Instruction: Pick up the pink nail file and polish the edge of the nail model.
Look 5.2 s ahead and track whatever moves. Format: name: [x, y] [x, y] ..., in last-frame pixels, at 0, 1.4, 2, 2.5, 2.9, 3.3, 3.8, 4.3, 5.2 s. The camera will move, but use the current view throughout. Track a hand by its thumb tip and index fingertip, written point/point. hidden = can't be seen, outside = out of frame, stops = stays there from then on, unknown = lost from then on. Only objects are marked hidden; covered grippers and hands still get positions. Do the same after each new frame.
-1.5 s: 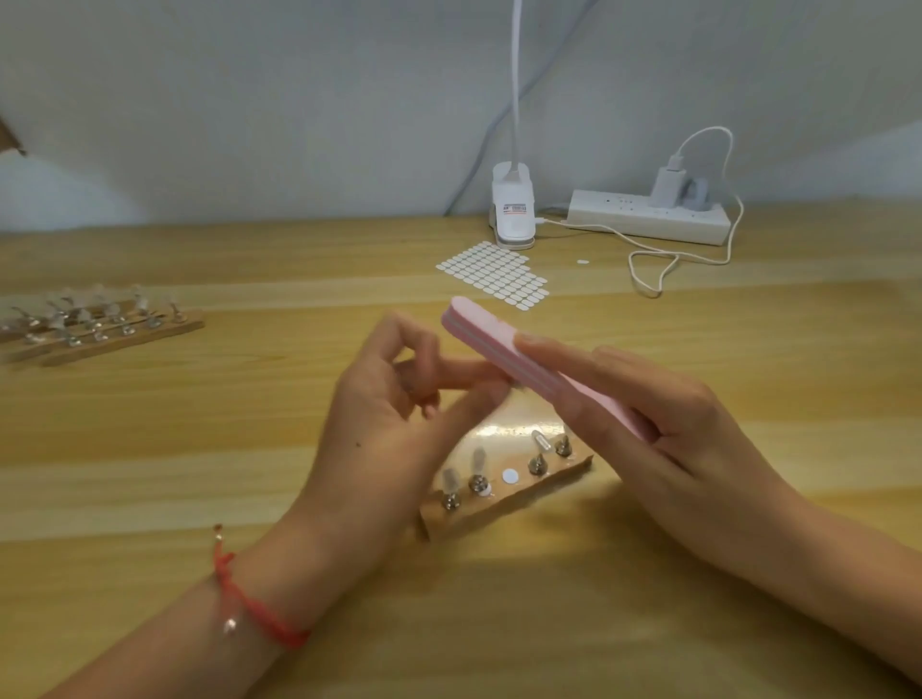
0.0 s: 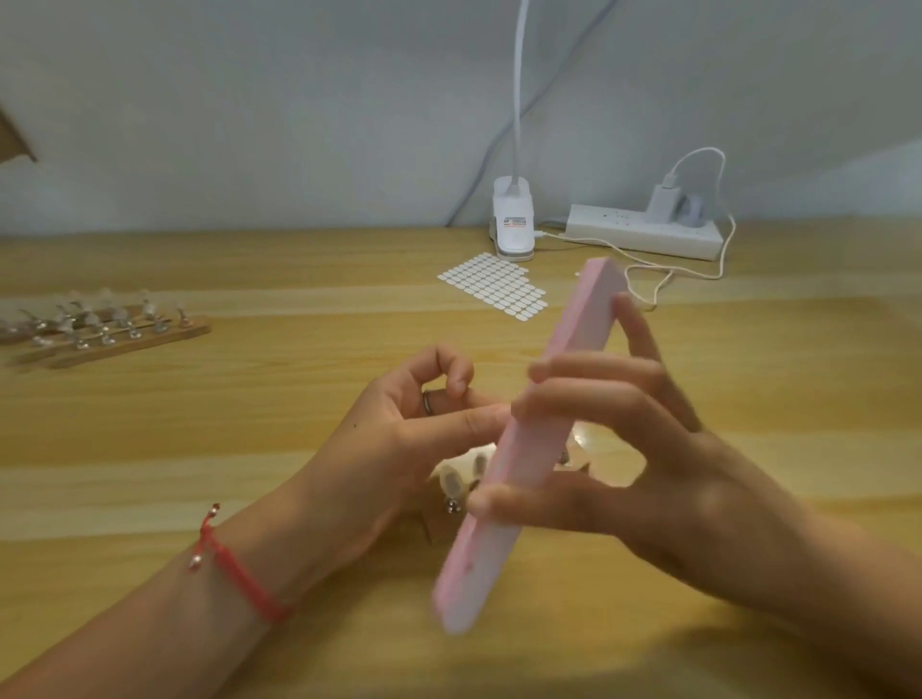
pink nail file: [530, 444] [553, 388] [578, 359] [561, 383] [513, 504] [607, 352] [570, 389] [566, 390] [585, 368]
artificial nail tip on metal peg: hidden hidden hidden [511, 413] [505, 403] [499, 394] [514, 416] [519, 408] [514, 403]
left hand: [507, 421]/[453, 389] [504, 427]/[434, 395] [506, 427]/[439, 405] [516, 432]/[441, 409] [517, 436]/[442, 418] [491, 421]/[425, 376] [499, 440]/[444, 394] [513, 437]/[435, 394] [514, 443]/[436, 392]
right hand: [542, 432]/[492, 436] [549, 410]/[502, 410] [574, 388]/[528, 369] [574, 406]/[510, 397] [526, 474]/[470, 442] [618, 361]/[587, 315] [567, 407]/[519, 401] [542, 414]/[511, 391] [580, 390]/[525, 386]

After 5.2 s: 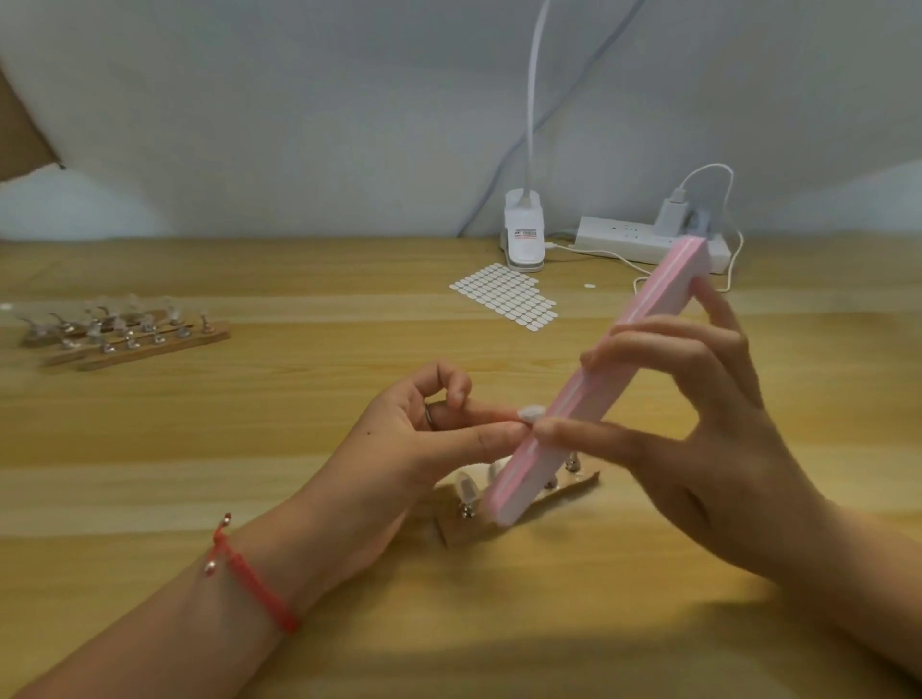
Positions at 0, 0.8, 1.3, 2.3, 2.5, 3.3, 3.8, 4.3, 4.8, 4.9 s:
pink nail file: [598, 380] [613, 363] [648, 341] [655, 319] [613, 350] [604, 358] [555, 424] [528, 475] [539, 456] [568, 399]
left hand: [530, 453]/[454, 402] [509, 453]/[463, 402] [514, 450]/[458, 399] [526, 446]/[455, 394] [517, 436]/[454, 391] [512, 428]/[452, 384] [509, 432]/[455, 390] [515, 431]/[460, 392] [520, 435]/[458, 398] [524, 442]/[457, 396]
right hand: [593, 402]/[540, 397] [607, 388]/[558, 375] [581, 395]/[553, 380] [600, 366]/[563, 355] [577, 395]/[530, 375] [579, 401]/[531, 391] [542, 445]/[490, 433] [521, 488]/[469, 486] [522, 484]/[479, 489] [548, 442]/[498, 440]

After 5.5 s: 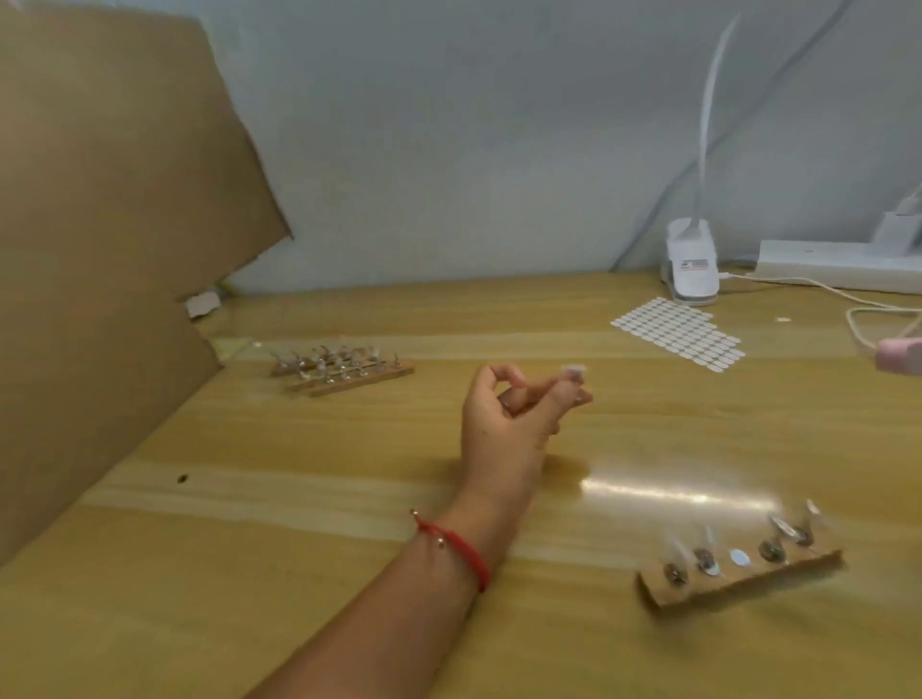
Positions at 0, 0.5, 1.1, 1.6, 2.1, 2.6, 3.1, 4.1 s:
pink nail file: hidden hidden hidden [861, 433] [888, 394] [873, 389] [846, 406] [750, 542]

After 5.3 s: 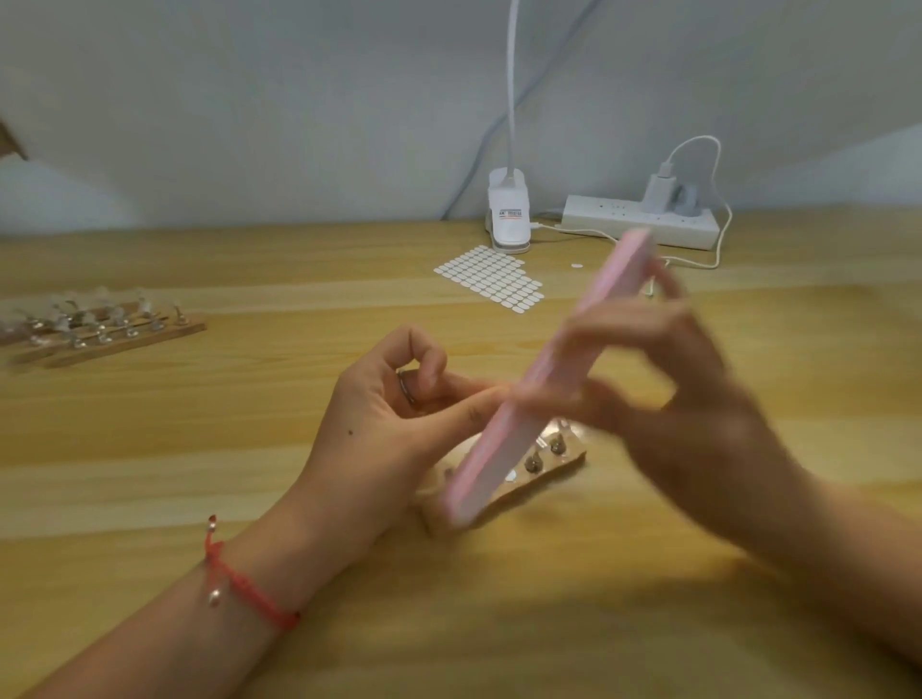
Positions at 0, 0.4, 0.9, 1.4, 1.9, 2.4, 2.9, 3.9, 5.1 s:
pink nail file: [550, 378] [518, 429] [626, 305] [545, 389] [552, 382] [570, 357] [623, 329] [547, 382] [546, 389]
artificial nail tip on metal peg: hidden hidden [433, 355] [483, 383] [502, 396] [478, 384] [456, 373] hidden [506, 405]
left hand: [510, 404]/[432, 388] [513, 410]/[436, 395] [432, 367]/[359, 346] [478, 405]/[418, 359] [497, 428]/[452, 373] [498, 426]/[451, 375] [459, 403]/[409, 360] [493, 421]/[438, 383] [489, 426]/[445, 395]
right hand: [564, 373]/[514, 363] [566, 388]/[500, 395] [654, 326]/[640, 262] [571, 388]/[520, 368] [579, 361]/[520, 354] [602, 345]/[551, 325] [641, 337]/[617, 293] [567, 368]/[521, 355] [578, 372]/[528, 364]

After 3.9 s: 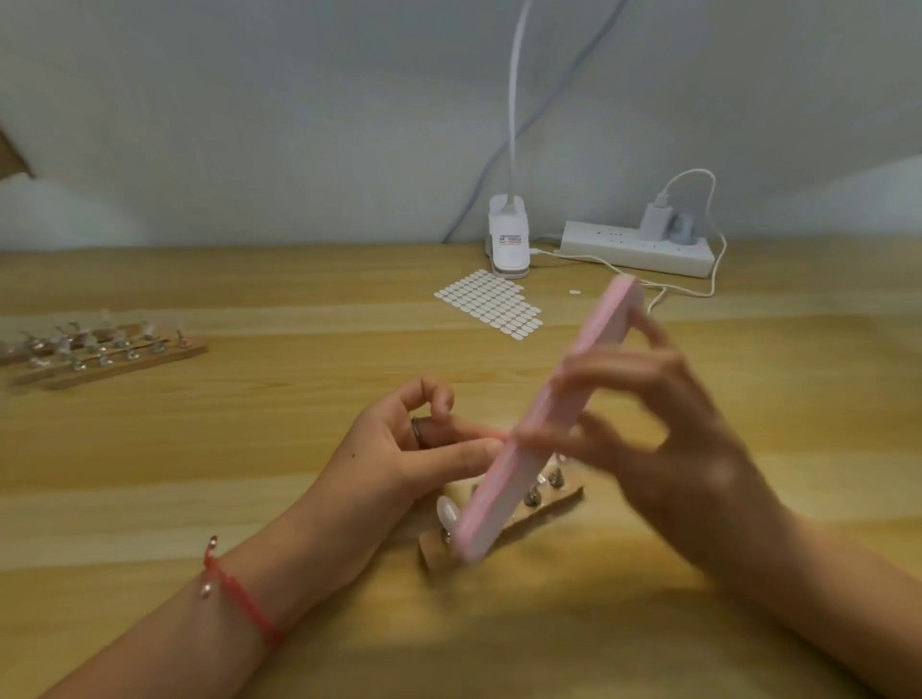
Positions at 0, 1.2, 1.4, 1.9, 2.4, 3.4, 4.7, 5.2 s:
pink nail file: [547, 418] [546, 423] [512, 480] [555, 411] [515, 461] [526, 437] [524, 423] [527, 448]
left hand: [494, 458]/[439, 417] [490, 462]/[447, 430] [490, 461]/[442, 427] [492, 461]/[436, 431] [500, 468]/[440, 415] [518, 456]/[430, 420] [516, 467]/[430, 442] [493, 434]/[440, 415]
right hand: [567, 403]/[523, 392] [577, 406]/[529, 400] [546, 439]/[498, 436] [602, 395]/[547, 375] [566, 423]/[507, 424] [578, 413]/[521, 398] [574, 404]/[523, 382] [571, 416]/[520, 413]

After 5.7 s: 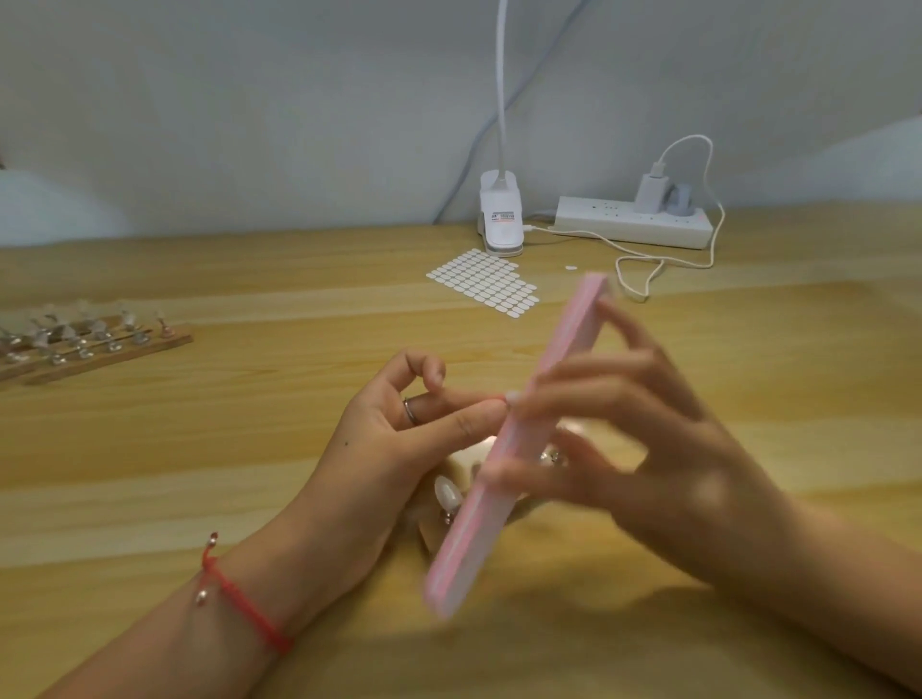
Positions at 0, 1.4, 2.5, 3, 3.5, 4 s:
pink nail file: [517, 444] [602, 336] [593, 343] [597, 339] [521, 415] [509, 432]
artificial nail tip on metal peg: [513, 399] [495, 420] [487, 487] [487, 487] hidden hidden
artificial nail tip on metal peg: [533, 470] [533, 470] [533, 470] [522, 418] hidden hidden
left hand: [502, 421]/[434, 383] [507, 425]/[430, 404] [559, 501]/[526, 454] [539, 430]/[550, 419] [501, 430]/[508, 420] [501, 432]/[519, 398]
right hand: [538, 416]/[498, 420] [628, 349]/[614, 289] [619, 363]/[599, 308] [620, 355]/[611, 292] [581, 396]/[526, 370] [573, 396]/[516, 379]

